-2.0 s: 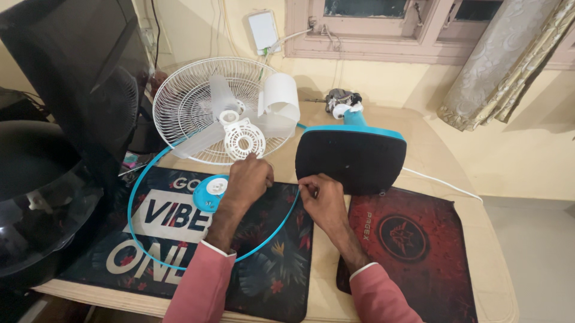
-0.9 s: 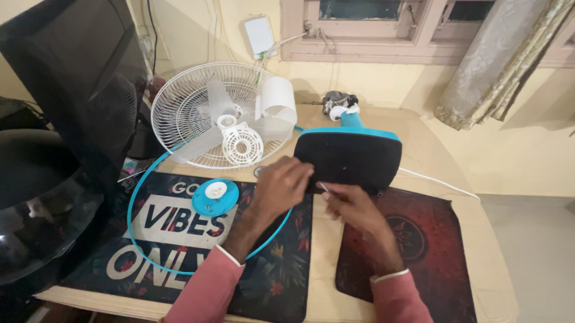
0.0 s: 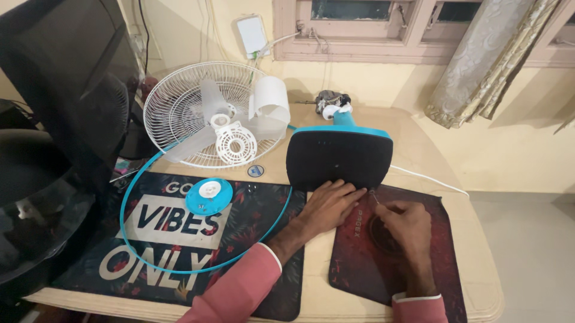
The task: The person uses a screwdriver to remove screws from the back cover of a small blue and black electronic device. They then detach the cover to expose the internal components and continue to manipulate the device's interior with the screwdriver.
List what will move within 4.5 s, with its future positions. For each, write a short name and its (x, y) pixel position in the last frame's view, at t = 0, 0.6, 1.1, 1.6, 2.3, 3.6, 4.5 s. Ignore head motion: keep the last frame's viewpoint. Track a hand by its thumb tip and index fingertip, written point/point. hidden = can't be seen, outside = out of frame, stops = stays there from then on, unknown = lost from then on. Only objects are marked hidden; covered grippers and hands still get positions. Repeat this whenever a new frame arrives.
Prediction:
left hand: (353, 205)/(364, 189) (353, 209)/(368, 194) (352, 208)/(365, 193) (367, 151)/(345, 119) (361, 142)/(342, 125) stops
right hand: (381, 207)/(386, 207) (382, 208)/(383, 208) (375, 205)/(381, 205) (374, 204)/(376, 209) (374, 195)/(380, 201) (381, 201)/(388, 200) (378, 202)/(387, 213)

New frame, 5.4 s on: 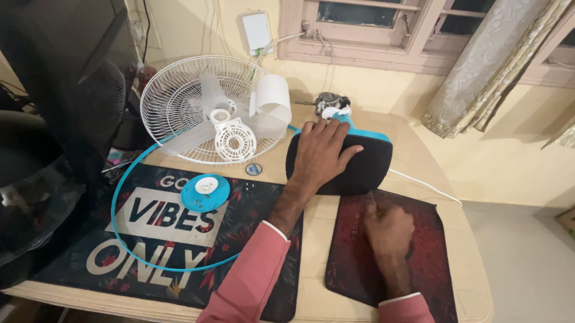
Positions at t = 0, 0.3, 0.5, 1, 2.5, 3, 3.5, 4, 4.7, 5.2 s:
left hand: (361, 148)/(344, 129) (361, 148)/(345, 128) (360, 149)/(345, 129) (360, 147)/(344, 129) (359, 148)/(344, 125) (364, 203)/(381, 157) (366, 194)/(379, 159) (365, 194)/(380, 161) stops

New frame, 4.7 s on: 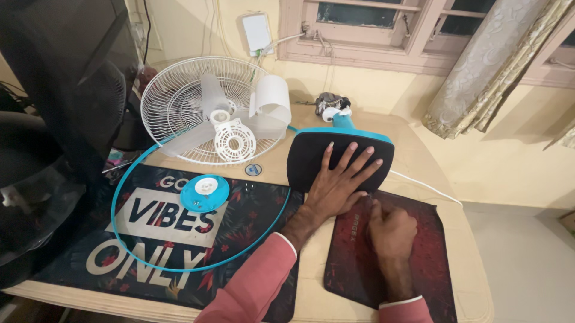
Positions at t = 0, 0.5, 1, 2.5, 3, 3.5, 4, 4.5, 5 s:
yellow-handled screwdriver: (376, 207) (375, 207) (391, 200) (377, 218) (376, 214) (376, 212) (375, 211) (376, 206) (395, 200)
left hand: (365, 195)/(380, 162) (362, 195)/(380, 164) (360, 189)/(378, 178) (359, 198)/(368, 193) (359, 196)/(369, 193) (360, 197)/(369, 193) (360, 196)/(368, 193) (362, 196)/(368, 192) (361, 195)/(362, 192)
right hand: (376, 202)/(382, 206) (371, 208)/(380, 200) (372, 200)/(379, 196) (378, 206)/(390, 201) (376, 208)/(379, 215) (377, 209)/(381, 212) (368, 214)/(380, 204) (368, 198)/(376, 201) (373, 201)/(379, 198)

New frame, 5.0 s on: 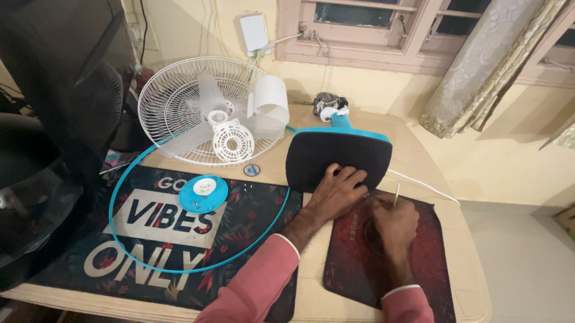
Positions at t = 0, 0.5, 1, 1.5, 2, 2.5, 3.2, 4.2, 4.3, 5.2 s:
yellow-handled screwdriver: (395, 199) (390, 194) (390, 194) (376, 184) (390, 202) (369, 221) (372, 221) stops
left hand: (361, 195)/(362, 191) (358, 194)/(360, 191) (357, 193)/(360, 191) (357, 192)/(362, 189) (365, 196)/(365, 190) (363, 194)/(373, 186) stops
right hand: (373, 201)/(379, 197) (370, 196)/(376, 196) (370, 193)/(377, 192) (367, 198)/(371, 195) (391, 200)/(385, 204) (375, 209)/(373, 209) (376, 210)/(370, 211) (377, 208)/(373, 208) (378, 208)/(372, 207) (366, 202)/(377, 201)

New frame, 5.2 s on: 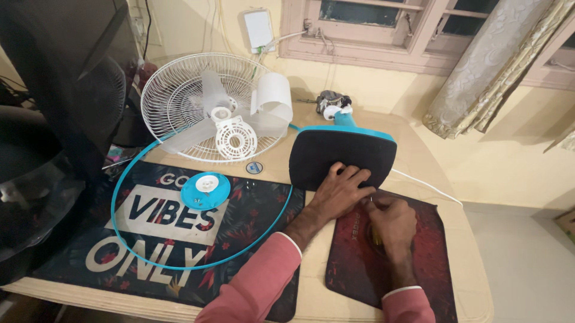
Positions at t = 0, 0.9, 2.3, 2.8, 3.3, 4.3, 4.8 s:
yellow-handled screwdriver: (376, 221) (377, 206) (390, 196) (383, 197) (378, 197) (370, 202) (368, 201)
left hand: (360, 195)/(372, 190) (361, 193)/(372, 190) (362, 193)/(368, 189) (359, 194)/(361, 193) (349, 201)/(350, 201) (266, 169)/(268, 174) (263, 170)/(266, 172)
right hand: (367, 201)/(378, 201) (375, 205)/(378, 204) (370, 196)/(373, 194) (367, 198)/(372, 196) (356, 203)/(360, 198) (348, 202)/(346, 196) (348, 202)/(346, 196)

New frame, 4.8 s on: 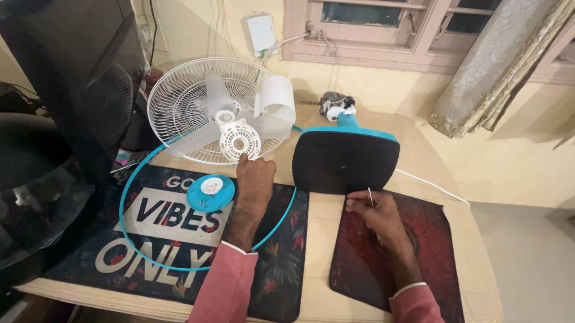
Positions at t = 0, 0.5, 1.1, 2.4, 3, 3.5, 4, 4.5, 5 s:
yellow-handled screwdriver: (372, 202) (371, 202) (370, 201) (409, 182) (398, 173) (394, 153) (389, 131) (374, 100) (362, 107)
left hand: (266, 172)/(269, 174) (270, 174)/(272, 179) (251, 162)/(252, 167) (310, 169)/(288, 162) (312, 172)/(290, 163) stops
right hand: (351, 203)/(349, 197) (351, 204)/(350, 197) (350, 203)/(349, 198) (370, 174)/(396, 172) (401, 175)/(406, 170) (389, 155)/(396, 148) (385, 152)/(384, 117) (368, 92)/(372, 89) (360, 93)/(358, 106)

